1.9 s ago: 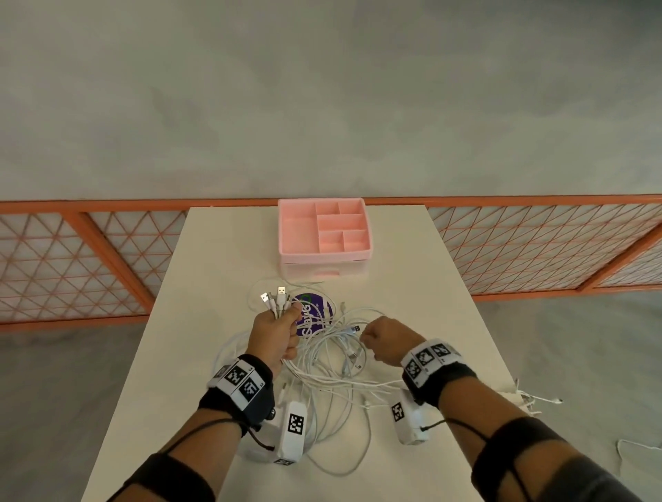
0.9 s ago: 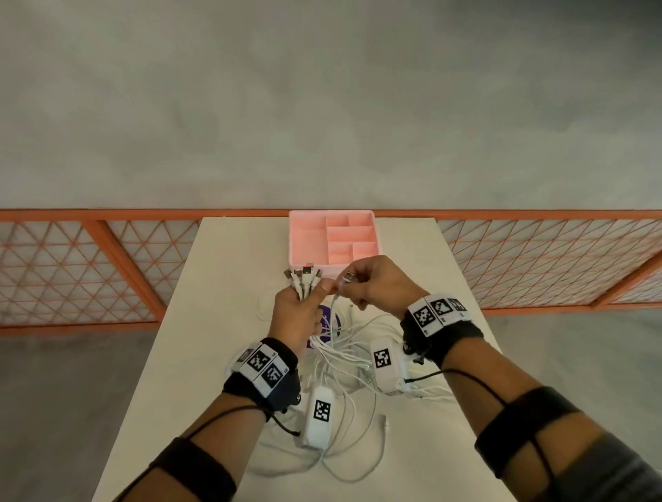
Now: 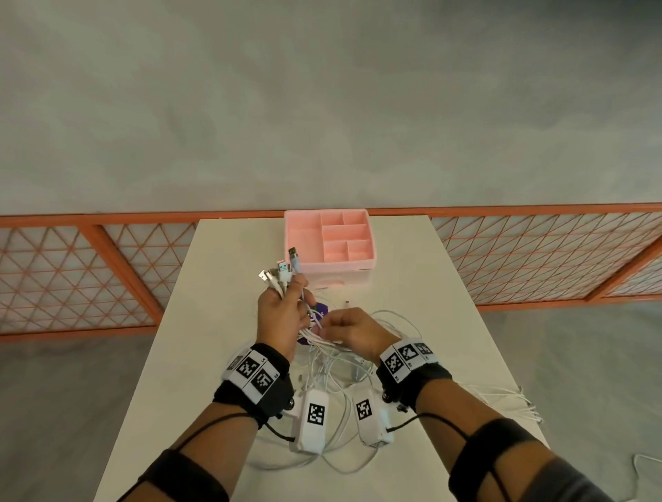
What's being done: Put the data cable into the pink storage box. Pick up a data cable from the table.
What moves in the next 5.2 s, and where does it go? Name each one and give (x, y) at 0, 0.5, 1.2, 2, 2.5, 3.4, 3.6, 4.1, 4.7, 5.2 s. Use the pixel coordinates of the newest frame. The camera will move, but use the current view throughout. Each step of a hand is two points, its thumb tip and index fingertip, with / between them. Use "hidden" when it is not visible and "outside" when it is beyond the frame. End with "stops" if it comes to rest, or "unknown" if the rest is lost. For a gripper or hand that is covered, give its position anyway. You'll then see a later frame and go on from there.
bundle of white data cables: (316, 342) (310, 344) (303, 333) (309, 355) (309, 345) (317, 350) (316, 350) (324, 361) (315, 367) (319, 372)
light blue data cable: (310, 308) (304, 323) (305, 306) (328, 297) (311, 311) (335, 255) (340, 218) (349, 285) (328, 269) (390, 191)
left hand: (298, 276)/(306, 287) (278, 282)/(288, 301) (295, 282)/(302, 289) (298, 299)/(311, 306) (313, 288)/(315, 295) (322, 290)/(320, 293) (313, 293)/(310, 294) (320, 303)/(315, 306) (308, 315)/(306, 309) (296, 319)/(294, 316)
right hand: (317, 330)/(319, 338) (344, 323)/(343, 326) (316, 324)/(320, 313) (318, 276)/(316, 282) (317, 316)/(316, 324) (320, 242)/(316, 254) (346, 220)/(339, 230) (377, 281)/(361, 259) (336, 262)/(334, 272) (403, 193)/(402, 198)

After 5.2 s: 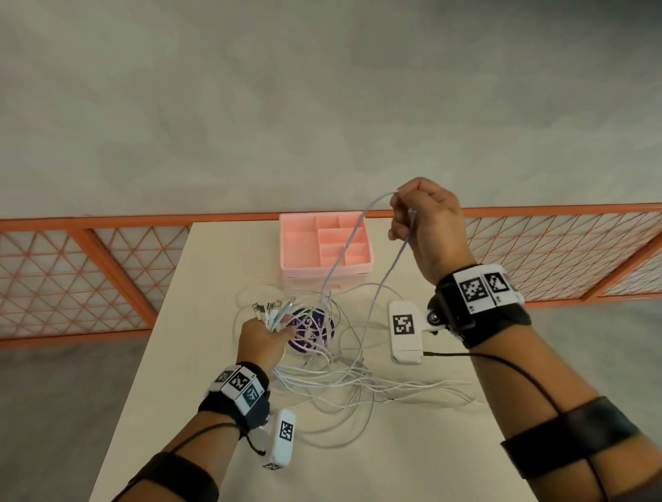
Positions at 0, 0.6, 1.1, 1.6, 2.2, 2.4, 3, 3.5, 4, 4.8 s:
bundle of white data cables: (316, 381) (332, 359) (332, 371) (332, 322) (334, 351) (325, 385) (317, 389) (317, 398) (305, 361) (307, 400)
light blue data cable: (388, 197) (352, 235) (458, 334) hidden hidden hidden hidden hidden hidden hidden
left hand: (292, 327)/(289, 323) (333, 296)/(331, 301) (294, 297)/(302, 312) (315, 242)/(324, 259) (229, 277)/(236, 287) (282, 301)/(284, 309) (313, 333)/(326, 331) (314, 343)/(322, 346) (288, 316)/(289, 328) (267, 327)/(267, 345)
right hand: (401, 200)/(400, 206) (365, 231)/(356, 240) (565, 246)/(560, 229) (315, 346)/(321, 337) (455, 375)/(471, 385) (463, 430)/(483, 403) (298, 300)/(297, 280) (306, 309)/(297, 297) (302, 375)/(313, 387) (318, 330)/(323, 328)

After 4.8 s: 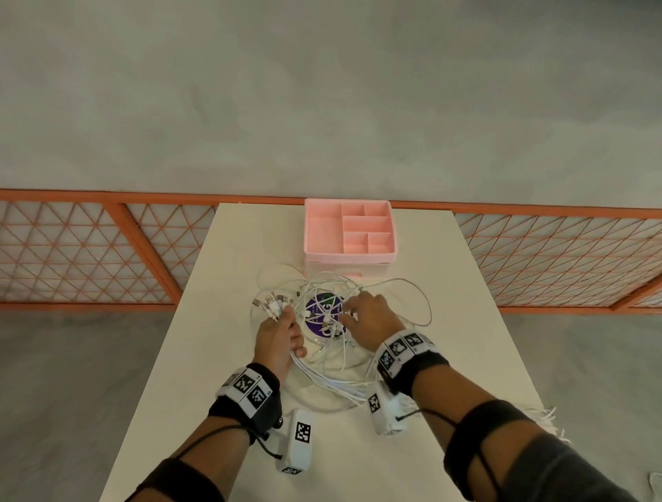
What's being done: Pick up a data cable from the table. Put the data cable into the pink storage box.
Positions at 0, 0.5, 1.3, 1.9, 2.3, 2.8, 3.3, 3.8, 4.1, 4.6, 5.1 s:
bundle of white data cables: (326, 381) (322, 354) (346, 353) (335, 353) (337, 356) (343, 364) (339, 364) (340, 349) (342, 359) (347, 371) (347, 357)
white data cable: (344, 314) (312, 306) (342, 322) (331, 271) hidden hidden hidden hidden hidden (373, 344) (347, 291)
left hand: (290, 307)/(290, 324) (292, 302)/(301, 311) (324, 281)/(335, 291) (315, 288)/(326, 303) (319, 283)/(338, 297) (341, 299)/(342, 323) (331, 313)/(336, 319) (317, 278)/(326, 291) (298, 264)/(308, 283) (320, 272)/(323, 291) (337, 273)/(341, 284)
right hand: (339, 315)/(344, 313) (318, 301)/(313, 306) (351, 304)/(346, 329) (337, 269)/(329, 283) (330, 295)/(320, 301) (324, 273)/(323, 250) (323, 285)/(308, 271) (328, 281)/(326, 265) (371, 367)/(376, 372) (385, 357)/(373, 344) (359, 319)/(351, 308)

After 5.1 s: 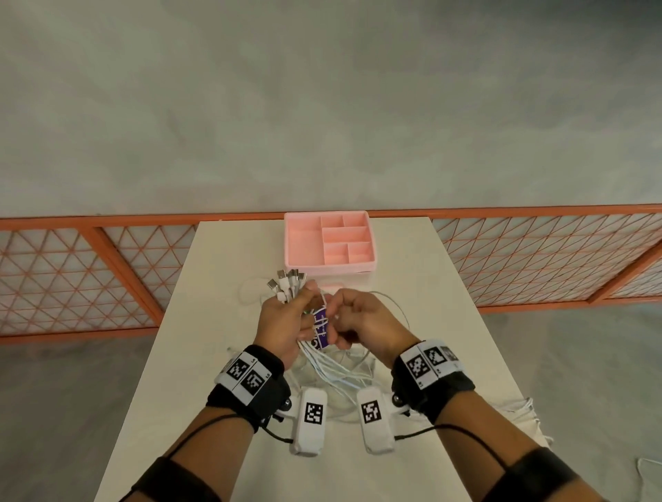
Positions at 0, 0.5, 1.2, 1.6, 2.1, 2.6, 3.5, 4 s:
bundle of white data cables: (329, 367) (333, 397) (348, 384) (354, 367) (335, 330) (368, 369) (291, 418) (296, 413)
white data cable: (325, 302) (356, 277) (516, 353) hidden hidden hidden hidden hidden
white data cable: hidden hidden hidden hidden hidden hidden (309, 352) (319, 369)
left hand: (315, 285)/(319, 296) (346, 335)/(336, 335) (303, 289)/(301, 306) (319, 270)/(312, 291) (273, 239)/(278, 253) (303, 316)/(299, 327) (277, 337)/(265, 355) (284, 337)/(278, 359)
right hand: (338, 329)/(329, 319) (356, 253)/(343, 255) (519, 337)/(520, 340) (414, 295)/(430, 301) (376, 363)/(392, 382) (502, 343)/(516, 360) (317, 353)/(310, 347) (328, 371)/(323, 362)

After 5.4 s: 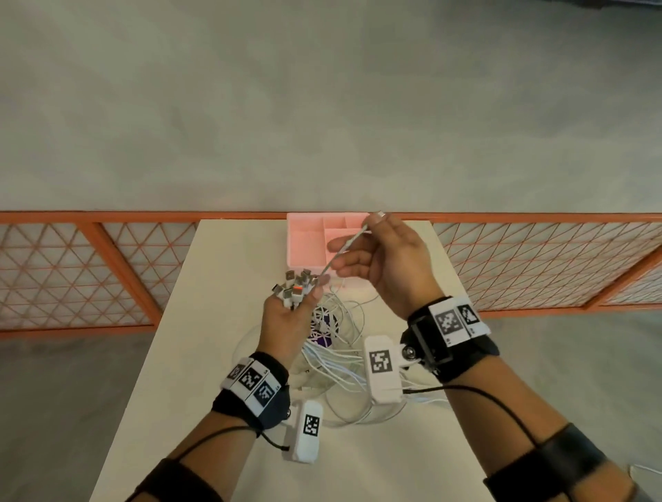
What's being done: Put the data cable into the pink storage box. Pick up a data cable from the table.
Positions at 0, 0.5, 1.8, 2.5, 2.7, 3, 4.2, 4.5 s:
bundle of white data cables: (331, 367) (349, 388) (337, 383) (342, 380) (340, 384) (341, 381) (329, 392) (330, 385)
white data cable: (352, 240) (382, 190) (355, 204) (331, 239) (351, 190) (352, 185) (359, 252) (370, 306)
left hand: (316, 288)/(322, 282) (308, 305)/(312, 314) (290, 306)/(287, 308) (323, 300)/(326, 305) (313, 309)/(314, 309) (301, 295)/(306, 304) (318, 307)/(312, 317) (310, 300)/(309, 307)
right hand: (373, 213)/(367, 222) (464, 128)/(458, 143) (381, 154)/(382, 162) (348, 210)/(345, 221) (389, 131)/(389, 137) (418, 122)/(415, 134) (377, 218)/(376, 223) (394, 284)/(396, 303)

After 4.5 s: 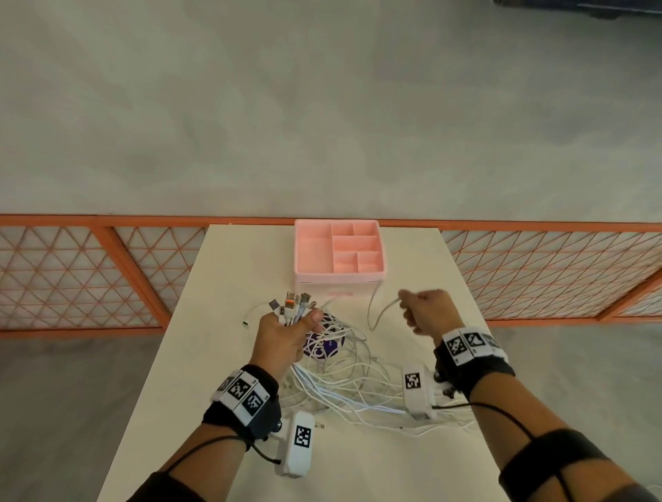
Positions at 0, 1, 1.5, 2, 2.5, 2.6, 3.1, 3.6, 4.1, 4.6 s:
bundle of white data cables: (336, 395) (329, 384) (341, 382) (323, 345) (348, 341) (353, 341) (345, 413) (342, 432) (335, 434) (321, 407)
white data cable: (378, 316) (324, 321) (377, 351) hidden hidden hidden hidden hidden hidden hidden
white data cable: hidden hidden hidden hidden hidden hidden (405, 371) (405, 371) (386, 340) (320, 334)
left hand: (317, 309)/(316, 316) (315, 302)/(320, 323) (293, 296)/(298, 306) (286, 269)/(293, 289) (232, 260)/(242, 274) (236, 259)/(245, 275) (293, 317)/(290, 334) (306, 335)/(295, 351) (308, 330)/(299, 350) (315, 320)/(317, 339)
right hand: (402, 294)/(404, 313) (317, 313)/(321, 323) (379, 357)/(380, 346) (320, 366)/(333, 369) (459, 376)/(479, 391) (484, 372)/(500, 387) (504, 426)/(509, 417) (419, 376)/(408, 368) (391, 351)/(389, 359) (317, 339)/(319, 357)

